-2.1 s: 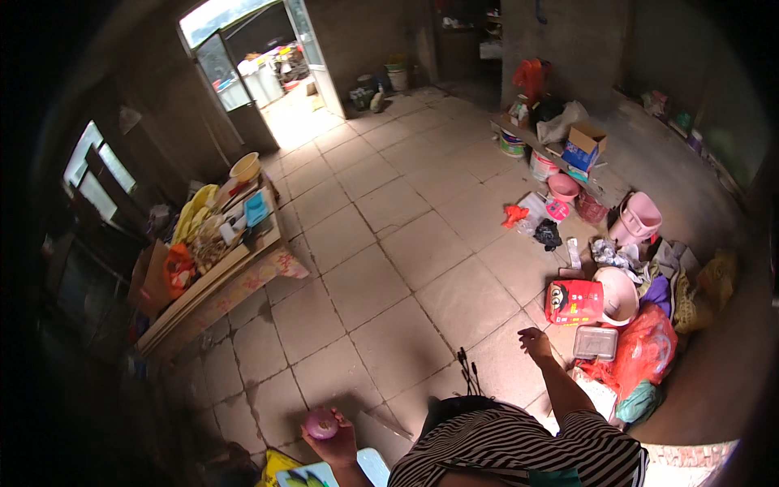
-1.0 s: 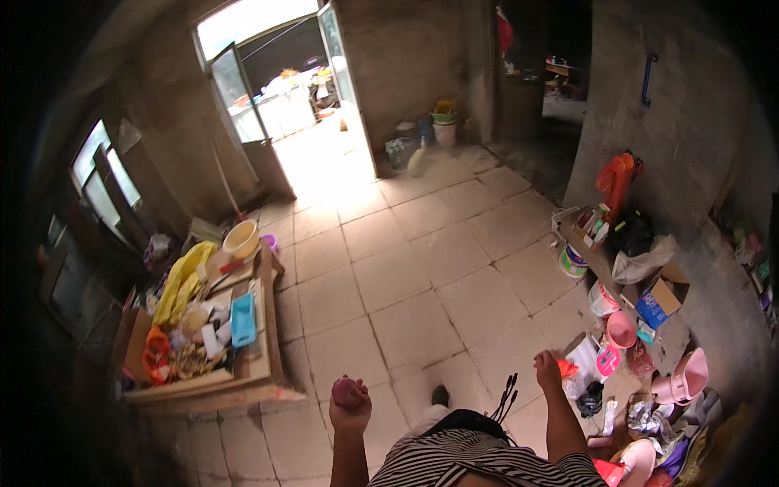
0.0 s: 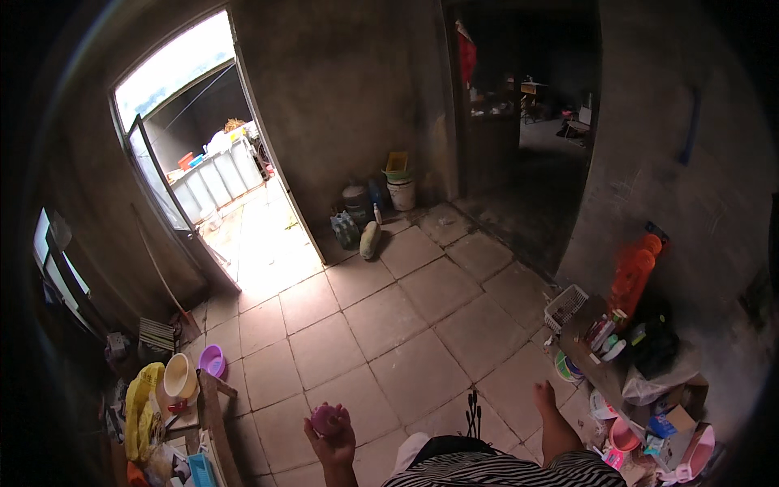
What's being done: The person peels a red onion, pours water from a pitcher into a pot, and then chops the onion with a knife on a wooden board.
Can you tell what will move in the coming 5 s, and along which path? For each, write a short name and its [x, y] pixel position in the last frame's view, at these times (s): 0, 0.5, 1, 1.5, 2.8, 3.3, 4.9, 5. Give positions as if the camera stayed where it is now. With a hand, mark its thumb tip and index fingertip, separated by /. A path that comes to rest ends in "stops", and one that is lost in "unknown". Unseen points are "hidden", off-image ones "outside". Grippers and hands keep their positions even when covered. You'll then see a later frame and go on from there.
whole red onion: [327, 420] [357, 283] [458, 200] [465, 170] [498, 135] [513, 116] [526, 103] [526, 103]
left hand: [303, 418]/[321, 408] [341, 276]/[357, 275] [446, 195]/[468, 197] [455, 166]/[473, 169] [489, 131]/[500, 134] [507, 111]/[515, 116] [521, 100]/[525, 103] [521, 100]/[525, 103]
right hand: [535, 384]/[539, 386] [523, 367]/[525, 367] [555, 374]/[557, 376] [557, 246]/[560, 253] [564, 185]/[565, 188] [568, 178]/[569, 181] [575, 143]/[575, 144] [575, 143]/[575, 145]

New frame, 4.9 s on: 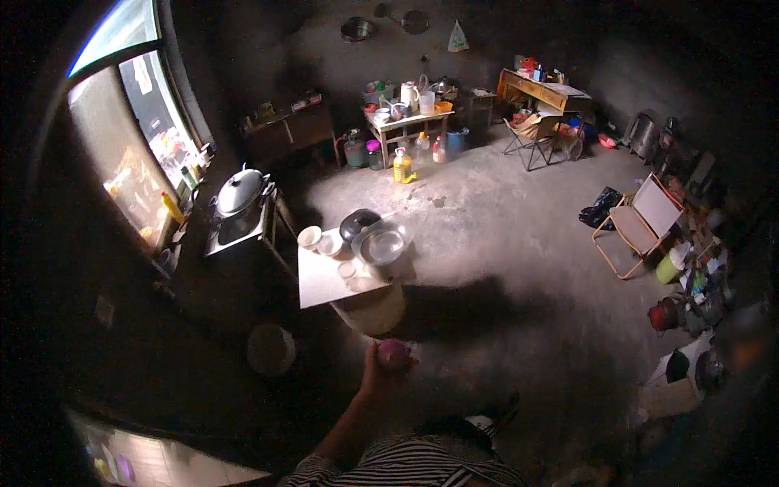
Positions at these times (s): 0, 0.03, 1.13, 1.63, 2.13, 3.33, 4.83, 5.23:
whole red onion: [393, 354] [397, 349] [451, 185] [444, 150] [444, 129] [389, 111] [395, 93] [397, 95]
translucent plastic pitcher: [427, 102] [427, 102] [427, 102] [427, 102] [427, 102] [427, 102] [432, 118] [432, 121]
left hand: [370, 344]/[399, 346] [375, 337]/[403, 340] [435, 179]/[456, 182] [431, 145]/[448, 148] [432, 126]/[446, 128] [380, 108]/[388, 111] [388, 91]/[393, 95] [391, 93]/[394, 97]
right hand: [546, 428]/[545, 430] [547, 426]/[546, 428] [572, 277]/[572, 278] [555, 247]/[555, 250] [526, 174]/[525, 174] [453, 131]/[454, 134] [442, 114]/[442, 116] [439, 117]/[440, 119]

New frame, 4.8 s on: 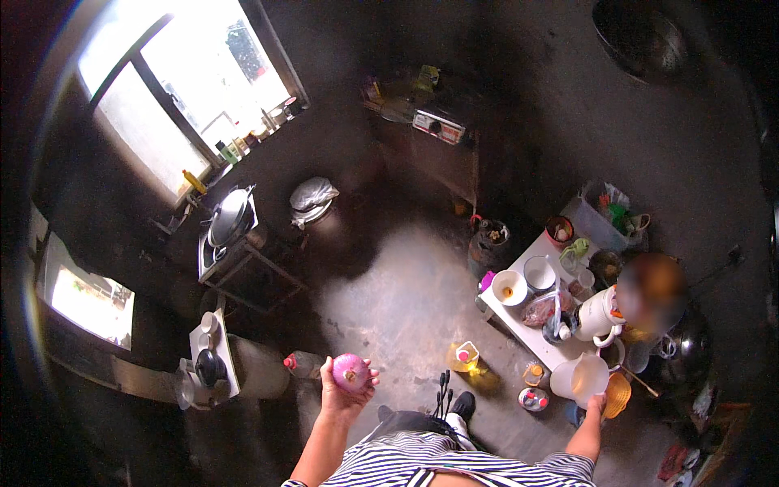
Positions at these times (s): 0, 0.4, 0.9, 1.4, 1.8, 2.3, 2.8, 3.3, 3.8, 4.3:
whole red onion: [351, 373] [319, 385] [319, 398] [343, 374] [357, 356] [273, 341] [246, 343] [224, 290] [211, 264] [214, 258]
translucent plastic pitcher: [579, 379] [578, 377] [561, 371] [529, 354] [514, 336] [420, 271] [323, 237] [250, 204] [219, 204] [198, 219]
left hand: [325, 356]/[366, 363] [293, 372]/[332, 374] [296, 384]/[333, 383] [322, 358]/[358, 364] [337, 343]/[368, 342] [260, 334]/[276, 326] [236, 336]/[241, 332] [214, 289]/[223, 286] [202, 263]/[210, 257] [209, 256]/[215, 253]
right hand: [596, 394]/[598, 391] [594, 387]/[596, 386] [582, 370]/[587, 372] [558, 357]/[567, 354] [545, 322]/[554, 329] [441, 274]/[454, 264] [323, 221]/[328, 211] [248, 189]/[249, 179] [215, 192]/[215, 184] [194, 214]/[194, 207]

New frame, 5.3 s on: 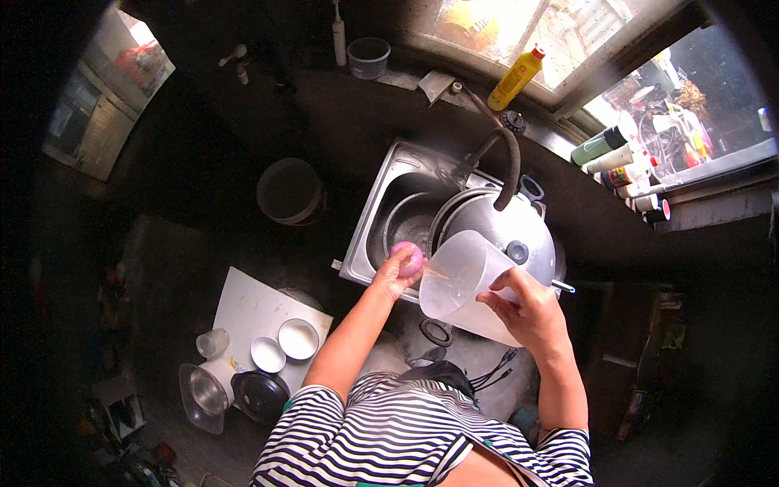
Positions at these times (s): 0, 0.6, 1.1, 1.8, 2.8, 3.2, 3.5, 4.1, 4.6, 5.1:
translucent plastic pitcher: [472, 287] [462, 279] [454, 276] [447, 273] [441, 275] stops
left hand: [412, 246]/[410, 248] [403, 241]/[409, 241] [390, 242]/[399, 244] [392, 247]/[399, 248] [389, 242]/[404, 237] [400, 245]/[413, 241] [391, 239]/[407, 234] [398, 231]/[415, 240] [404, 235]/[409, 243] [397, 240]/[405, 247]
right hand: [483, 297]/[502, 289] [469, 288]/[490, 280] [463, 282]/[482, 276] [456, 283]/[474, 273] [450, 285]/[468, 274] stops

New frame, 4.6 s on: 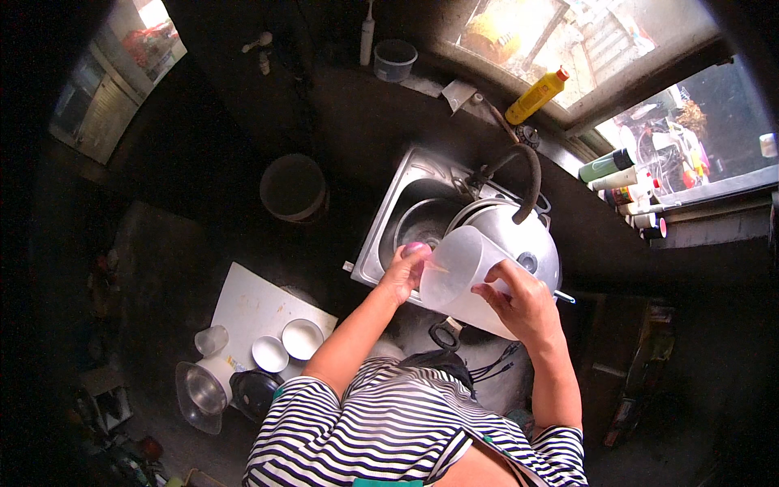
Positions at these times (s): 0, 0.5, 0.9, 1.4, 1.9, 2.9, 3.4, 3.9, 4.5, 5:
whole red onion: [416, 259] [416, 263] [417, 262] [420, 261] [420, 258] [406, 253] [395, 234] hidden hidden [524, 377]
translucent plastic pitcher: [469, 280] [465, 282] [466, 283] [463, 286] [461, 286] [473, 283] [591, 304] [584, 444] outside outside
left hand: [418, 240]/[422, 249] [410, 245]/[418, 253] [410, 246]/[415, 249] [414, 245]/[421, 245] [417, 248]/[421, 243] [390, 236]/[422, 242] [387, 213]/[402, 227] [422, 249]/[420, 257] [498, 345]/[489, 351] [536, 373]/[528, 377]
right hand: [477, 290]/[496, 281] [475, 291]/[492, 280] [473, 288]/[491, 278] [470, 294]/[487, 283] [469, 293]/[485, 282] [488, 298]/[505, 286] [603, 340]/[604, 336] [566, 454]/[565, 454] outside outside

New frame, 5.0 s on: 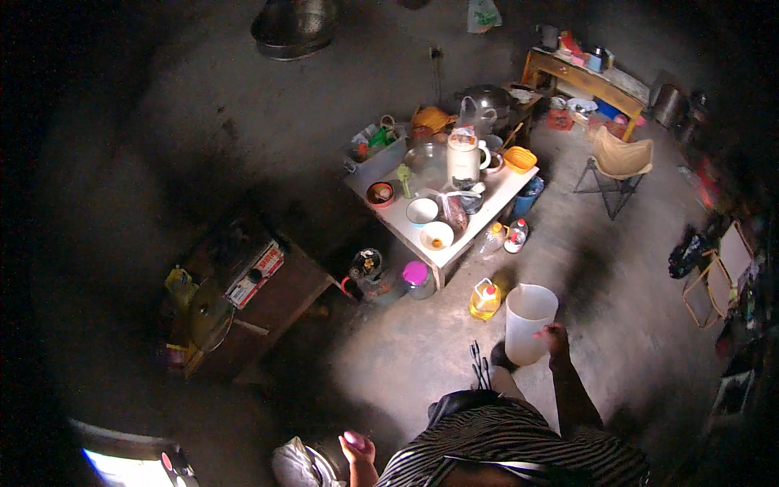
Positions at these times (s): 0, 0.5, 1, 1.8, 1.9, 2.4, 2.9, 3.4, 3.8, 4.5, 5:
whole red onion: [354, 441] [399, 409] [405, 367] [453, 228] [453, 226] [423, 235] [365, 265] [369, 241] [376, 209] [373, 195] [373, 195]
translucent plastic pitcher: [529, 323] [517, 232] [504, 199] [492, 177] stops
small pinkish-red onion: [385, 192] [385, 192] [385, 192] [385, 192] [385, 192] [385, 192] [378, 199] [379, 193] [396, 179] [424, 163] [460, 154]
left hand: [339, 436]/[350, 438] [377, 415]/[393, 409] [384, 376]/[399, 371] [438, 238]/[450, 240] [438, 236]/[450, 238] [410, 242]/[421, 245] [358, 273]/[367, 276] [366, 246]/[373, 248] [380, 211]/[378, 211] [396, 199]/[393, 196] [456, 157]/[454, 159]
right hand: [544, 326]/[546, 325] [526, 241]/[530, 240] [508, 208]/[512, 207] [500, 199]/[499, 202] [496, 194]/[495, 196] [424, 188]/[416, 177] [385, 201]/[376, 198] [382, 198]/[379, 186] [397, 189]/[396, 173] [427, 166]/[427, 164] [461, 146]/[466, 157]

